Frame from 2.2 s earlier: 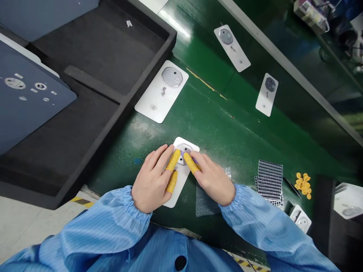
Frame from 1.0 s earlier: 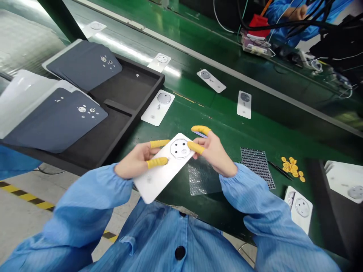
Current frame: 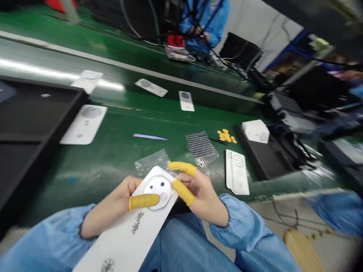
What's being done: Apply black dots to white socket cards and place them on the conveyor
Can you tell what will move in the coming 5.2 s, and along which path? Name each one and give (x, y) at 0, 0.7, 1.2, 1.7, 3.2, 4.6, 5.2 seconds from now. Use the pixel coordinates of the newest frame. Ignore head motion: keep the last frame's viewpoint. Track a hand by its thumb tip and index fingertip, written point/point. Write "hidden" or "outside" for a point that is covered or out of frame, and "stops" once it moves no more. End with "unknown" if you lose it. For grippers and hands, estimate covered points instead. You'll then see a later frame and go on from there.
white socket card: (133, 225) (230, 170) (225, 170) (220, 169) stops
white socket card: (85, 124) (85, 124) (88, 121) (92, 123) (139, 180) (130, 175) (135, 174)
white socket card: (186, 100) (186, 100) (193, 104) (197, 98) (86, 121) stops
clear plastic backing sheet: (152, 162) (148, 198) (105, 121) stops
sheet of black dots: (200, 145) (200, 145) (200, 145) (200, 145) (153, 170) (147, 158) (147, 158)
left hand: (168, 198)/(158, 212) (129, 226)/(152, 210) (99, 134)/(104, 126) (99, 131)/(87, 114) (147, 176)/(149, 173) (132, 185)/(127, 163) (138, 192)/(131, 167)
right hand: (173, 186)/(168, 173) (232, 154)/(229, 148) (192, 106)/(197, 105) (184, 97)/(186, 94) (150, 176)/(141, 172) (139, 183)/(131, 170) (141, 179)/(131, 167)

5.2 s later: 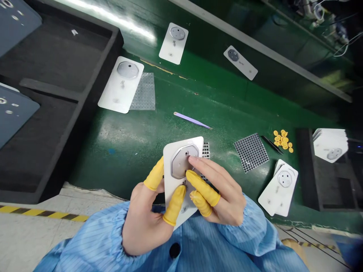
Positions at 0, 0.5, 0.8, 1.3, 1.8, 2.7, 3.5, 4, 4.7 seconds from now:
white socket card: (183, 180) (179, 181) (185, 173) (180, 179) (134, 156) (178, 178) (177, 174) stops
sheet of black dots: (205, 156) (205, 156) (205, 156) (205, 156) (193, 163) (193, 164) (192, 160) stops
left hand: (182, 198)/(182, 174) (182, 193)/(169, 158) (184, 176)/(175, 146) (186, 174)/(185, 175) (142, 145)/(133, 143) (188, 165)/(184, 162) (180, 165)/(185, 159) stops
right hand: (196, 196)/(186, 178) (188, 192)/(181, 168) (205, 170)/(217, 148) (194, 177)/(198, 162) (192, 167)/(194, 152) (195, 170)/(191, 160) (193, 162)/(188, 158) (189, 167)/(183, 158) (188, 162)/(185, 159)

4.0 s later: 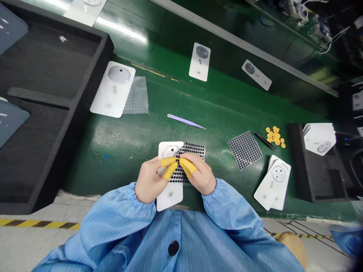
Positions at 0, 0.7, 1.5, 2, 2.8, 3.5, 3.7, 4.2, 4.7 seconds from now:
white socket card: (170, 175) (170, 174) (171, 175) (149, 175) (172, 190) (180, 195) (180, 196) (183, 188) (181, 185)
sheet of black dots: (187, 162) (186, 162) (189, 164) (187, 164) (194, 144) stops
left hand: (174, 166)/(179, 159) (173, 165)/(180, 159) (176, 165)/(180, 160) (149, 170)/(136, 143) (175, 185)/(180, 183) (189, 182)/(192, 165) (190, 177)/(189, 171) (193, 172)/(193, 165) (193, 177)/(191, 167)
right hand: (184, 167)/(178, 159) (183, 163)/(180, 159) (184, 164)/(178, 159) (188, 163)/(185, 161) (180, 188)/(171, 168) (196, 170)/(203, 149) (194, 173)/(202, 155) (194, 168)/(199, 153) (194, 171)/(198, 157)

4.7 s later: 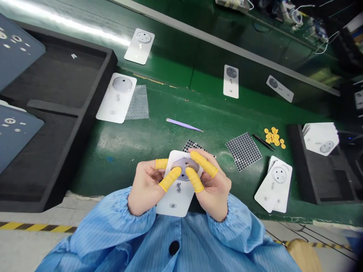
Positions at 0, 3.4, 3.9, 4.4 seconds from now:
white socket card: (179, 184) (168, 156) (169, 160) (153, 158)
white socket card: (231, 81) (254, 87) (258, 90) (245, 87)
left hand: (190, 176)/(188, 167) (165, 141)/(167, 139) (164, 140)/(169, 140) (150, 137)/(151, 135)
right hand: (191, 171)/(194, 157) (253, 76)/(256, 77) (255, 76)/(260, 76) unknown

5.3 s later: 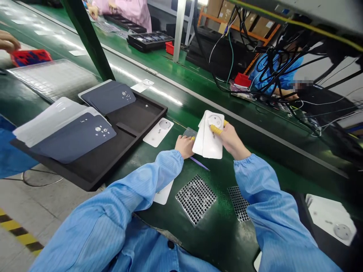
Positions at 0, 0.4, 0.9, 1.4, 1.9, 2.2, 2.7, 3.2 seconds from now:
white socket card: (163, 192) (166, 177) (163, 190) (166, 192) (167, 195) (169, 194) (165, 195) (168, 195)
white socket card: (213, 134) (166, 131) (160, 138) stops
white socket card: (204, 138) (159, 133) (152, 137) stops
purple tweezers: (200, 163) (199, 161) (199, 157) (199, 153) (180, 175) (181, 175) (183, 173) (180, 178)
left hand: (197, 144)/(194, 138) (182, 170)/(185, 162) (148, 195)/(152, 194) (164, 185)/(160, 184) (162, 183)/(163, 181) (162, 184)/(158, 186) (163, 182)/(160, 182) (161, 183)/(156, 187)
right hand: (208, 124)/(212, 120) (165, 121)/(165, 120) (201, 159)/(200, 156) (198, 156)/(198, 153) (185, 178)/(174, 174) (185, 178)/(177, 175) (189, 176)/(181, 182) (185, 180)/(177, 184)

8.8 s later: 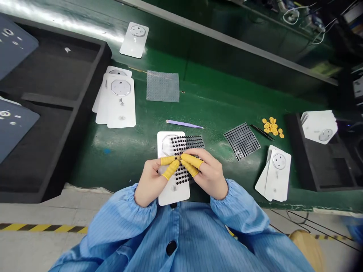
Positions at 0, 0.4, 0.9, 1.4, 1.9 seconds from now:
white socket card: (173, 168) (168, 162) (135, 162) (160, 162) (168, 163)
sheet of black dots: (187, 157) (183, 152) (185, 149) (193, 146) (193, 146)
left hand: (182, 164)/(183, 158) (179, 165)/(185, 160) (155, 166)/(113, 138) (176, 178)/(165, 144) (180, 182)/(163, 140)
right hand: (188, 165)/(180, 160) (187, 159)/(182, 155) (185, 159)/(179, 154) (185, 166)/(174, 154) (184, 174)/(176, 164)

